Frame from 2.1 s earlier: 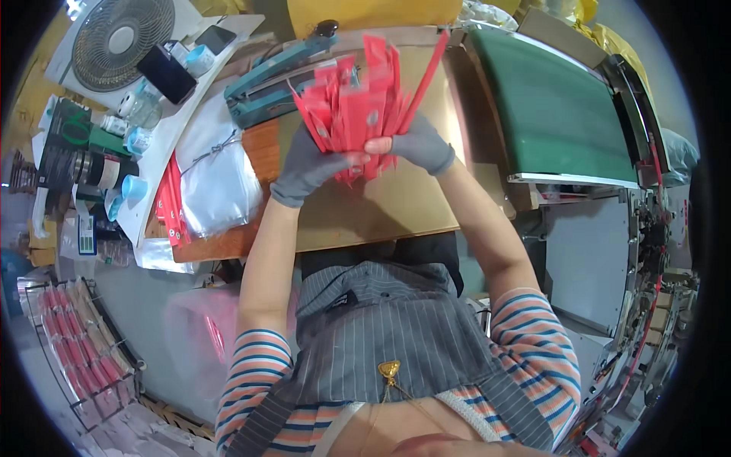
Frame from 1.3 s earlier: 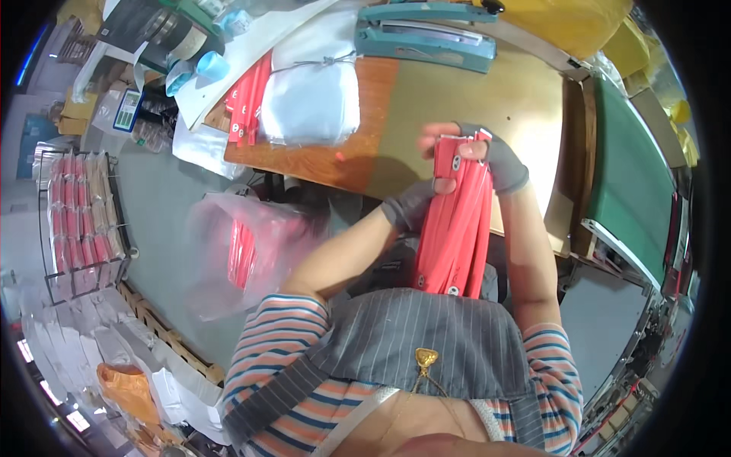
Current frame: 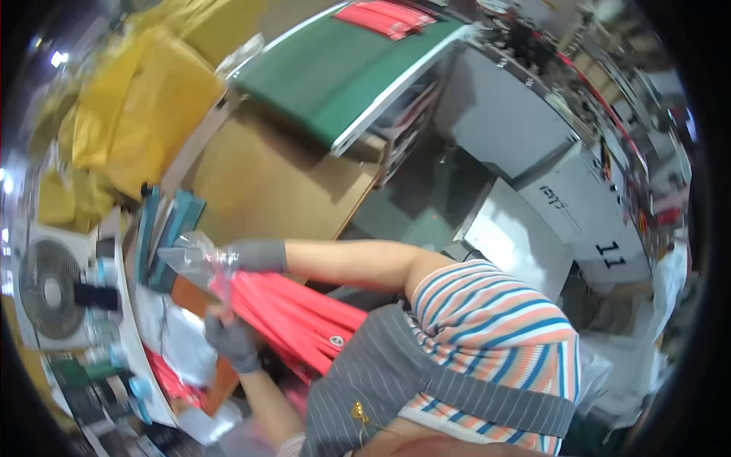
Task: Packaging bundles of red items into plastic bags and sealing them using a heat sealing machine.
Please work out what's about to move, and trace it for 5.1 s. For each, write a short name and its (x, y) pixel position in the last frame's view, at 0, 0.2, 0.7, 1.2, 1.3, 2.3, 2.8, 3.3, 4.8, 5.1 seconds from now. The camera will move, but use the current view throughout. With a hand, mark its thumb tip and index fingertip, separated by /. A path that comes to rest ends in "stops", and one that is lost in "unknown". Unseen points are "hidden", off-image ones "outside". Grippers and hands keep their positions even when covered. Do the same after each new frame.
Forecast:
bundle of red paper sleeves: (291, 316) (285, 316) (211, 249) (167, 291) (172, 293) (201, 271) (201, 283) (204, 296) stops
small clear plastic bag: (201, 263) (256, 294) (211, 249) (163, 289) (168, 290) (198, 268) (197, 280) (203, 295) stops
small clear plastic bag: hidden hidden hidden hidden hidden hidden hidden (201, 354) (201, 271) (205, 272)
left hand: (232, 309)/(237, 311) (266, 332)/(272, 332) (163, 272)/(167, 276) (139, 254)/(149, 247) (142, 256)/(140, 249) (182, 265)/(185, 262) (183, 274)/(182, 272) (199, 356)/(199, 360) (226, 232)/(206, 238) (228, 232)/(208, 237)
right hand: (209, 266)/(213, 286) (270, 296)/(264, 311) (199, 218)/(186, 209) (175, 240)/(142, 200) (176, 251)/(177, 227) (164, 190)/(171, 186) (221, 250)/(209, 214) (293, 267)/(277, 250) (293, 253)/(286, 234) (294, 254)/(288, 234)

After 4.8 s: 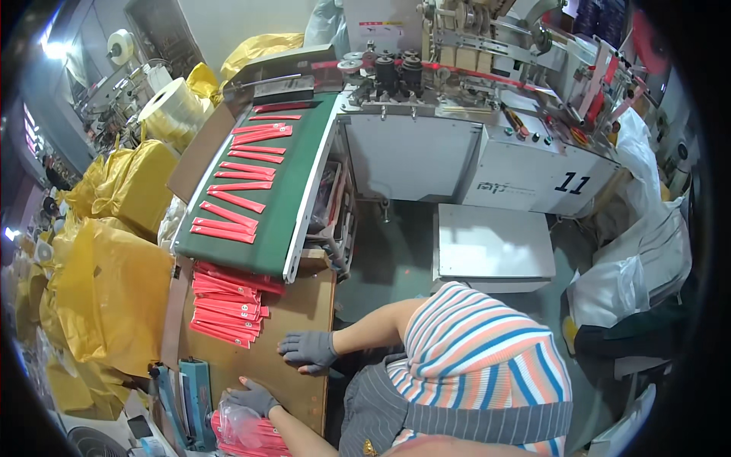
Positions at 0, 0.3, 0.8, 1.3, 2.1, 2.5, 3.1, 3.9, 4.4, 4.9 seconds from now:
bundle of red paper sleeves: (231, 304) (231, 304) (231, 304) (231, 304) (239, 299) (244, 300) (204, 348) (337, 396) (333, 391) (204, 350)
small clear plastic bag: (238, 419) (241, 419) (244, 415) (243, 413) (231, 396) (235, 372) (235, 372) (266, 424) (318, 381) (204, 342)
left hand: (239, 379)/(226, 391) (241, 379)/(227, 390) (244, 376)/(230, 386) (247, 381)/(233, 389) (225, 355)/(221, 361) (217, 317)/(214, 332) (225, 376)/(197, 366) (253, 440)/(252, 432) (353, 420)/(353, 429) (186, 404)/(192, 408)
right hand: (303, 371)/(289, 360) (304, 372)/(290, 358) (306, 371)/(291, 358) (286, 347)/(265, 333) (225, 251)/(216, 225) (217, 294)/(232, 268) (214, 372)/(192, 355) (258, 420)/(258, 431) (336, 394)/(327, 391) (186, 329)/(187, 326)

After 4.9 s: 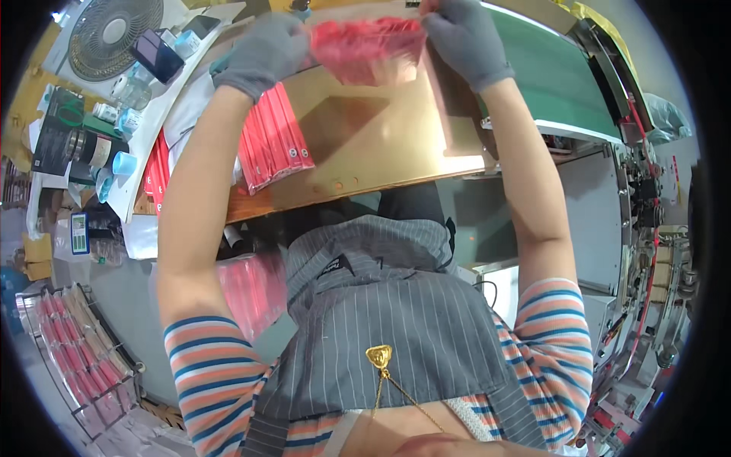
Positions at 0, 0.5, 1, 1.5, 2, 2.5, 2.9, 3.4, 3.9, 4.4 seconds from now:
bundle of red paper sleeves: (272, 137) (272, 137) (272, 137) (272, 137) (272, 137) (208, 244) hidden hidden hidden hidden
bundle of red paper sleeves: (368, 48) (358, 72) (318, 118) (287, 114) (286, 115) (209, 232) (219, 309) hidden hidden hidden
small clear plastic bag: (272, 137) (272, 137) (272, 137) (272, 137) (272, 137) (206, 246) hidden hidden hidden hidden
small clear plastic bag: (368, 48) (359, 76) (327, 124) (298, 127) (290, 123) (230, 211) (234, 292) hidden hidden hidden
large plastic sack of red packs: (246, 295) (246, 295) (246, 295) (246, 295) (246, 295) (246, 295) (215, 306) (220, 338) (276, 411) (285, 370)
orange and black bag stitcher: hidden hidden hidden hidden hidden hidden (179, 317) (179, 317) (179, 317) (193, 295)
teal heat sealer: (226, 66) (226, 66) (226, 66) (262, 48) (266, 56) stops
left hand: (306, 37)/(301, 47) (331, 31)/(332, 38) (313, 93)/(312, 88) (268, 93)/(262, 100) (258, 119)/(239, 135) (180, 277)/(174, 271) (229, 360)/(244, 365) (246, 399)/(261, 400) (251, 376)/(234, 398) (267, 362)/(267, 369)
right hand: (426, 19)/(426, 20) (417, 3)/outside (320, 3)/(332, 2) (309, 20)/(320, 20) (299, 57)/(324, 42) (209, 221)/(194, 208) (220, 302)/(199, 308) (189, 271)/(190, 273) (213, 373)/(215, 377) (185, 292)/(192, 292)

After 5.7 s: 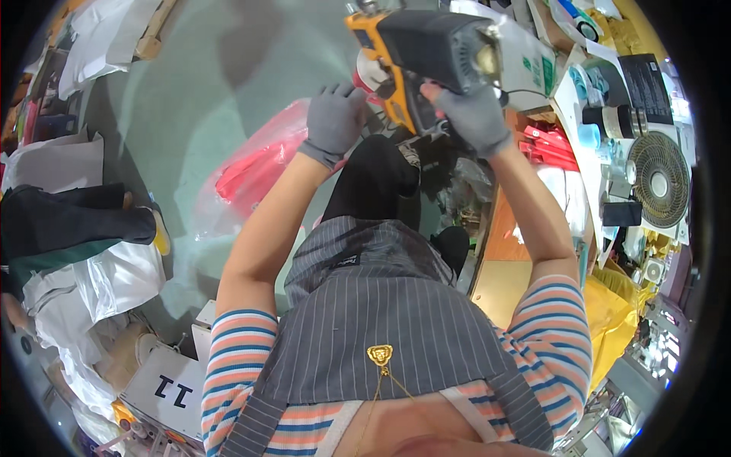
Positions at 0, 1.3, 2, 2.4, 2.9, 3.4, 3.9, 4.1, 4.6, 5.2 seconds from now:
bundle of red paper sleeves: (509, 360) (509, 360) (509, 360) (509, 360) (509, 360) (509, 360) (509, 360) (509, 360) (503, 350) (538, 356)
large plastic sack of red packs: (254, 169) (259, 206) (250, 170) (285, 142) (279, 134) (288, 145) (314, 118) stops
orange and black bag stitcher: (423, 63) (286, 186) (213, 244) (451, 37) (400, 58) (416, 67) stops
left hand: (357, 105)/(362, 96) (257, 253)/(255, 245) (273, 223)/(255, 210) (263, 161)/(242, 148) (294, 126)/(261, 105) (269, 116)/(246, 99) (496, 209)/(498, 187) (518, 298)/(524, 284) (519, 346)/(515, 330) (522, 353)/(539, 343)
right hand: (426, 91)/(426, 83) (299, 181)/(304, 182) (247, 224)/(247, 220) (419, 45)/(432, 56) (392, 52)/(393, 56) (435, 138)/(436, 135) (491, 419)/(488, 427) (476, 416)/(475, 417) (514, 355)/(499, 358) (528, 361)/(543, 355)

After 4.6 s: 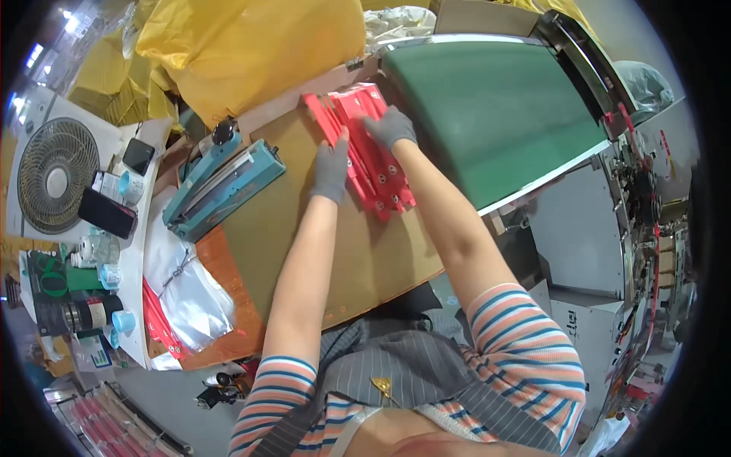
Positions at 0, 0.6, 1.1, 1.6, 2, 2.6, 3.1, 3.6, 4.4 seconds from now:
bundle of red paper sleeves: (365, 149) (297, 231) (326, 358) (322, 365) (351, 360) (354, 338) (260, 268) (262, 335) (248, 239)
small clear plastic bag: hidden hidden hidden (196, 335) (246, 336) (329, 306) (259, 275) (260, 340) (245, 233)
left hand: (344, 132)/(334, 140) (317, 260)/(289, 206) (314, 332)/(317, 295) (190, 318)/(197, 313) (209, 296)/(226, 301) (350, 346)/(341, 359) (203, 241)/(205, 232) (211, 282)/(224, 264) (228, 210)/(228, 203)
right hand: (363, 116)/(385, 120) (315, 252)/(297, 182) (280, 317)/(260, 304) (273, 315)/(254, 293) (314, 295)/(294, 288) (369, 319)/(366, 310) (293, 183)/(298, 171) (281, 214)/(285, 188) (201, 131)/(212, 117)

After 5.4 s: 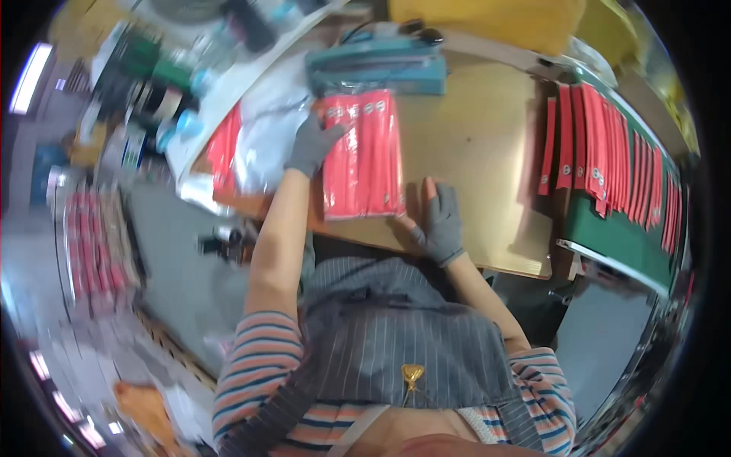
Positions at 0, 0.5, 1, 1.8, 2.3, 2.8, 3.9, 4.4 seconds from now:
bundle of red paper sleeves: (362, 155) (345, 172) (345, 172) hidden hidden hidden hidden hidden
small clear plastic bag: (362, 151) (348, 169) (348, 169) hidden hidden hidden hidden hidden
large plastic sack of red packs: hidden (280, 352) (275, 316) (208, 356) (88, 287) (39, 278) (62, 282) (72, 273)
left hand: (352, 124)/(345, 111) (265, 397)/(266, 417) (282, 355)/(295, 356) (209, 393)/(212, 395) (86, 307)/(86, 306) (46, 283)/(44, 281) (63, 287)/(62, 289) (66, 283)/(66, 282)
right hand: (407, 218)/(434, 179) (423, 231)/(418, 199) (309, 245)/(294, 230) (219, 327)/(222, 323) (80, 255)/(83, 256) (24, 288)/(26, 290) (65, 270)/(64, 260) (84, 285)/(85, 280)

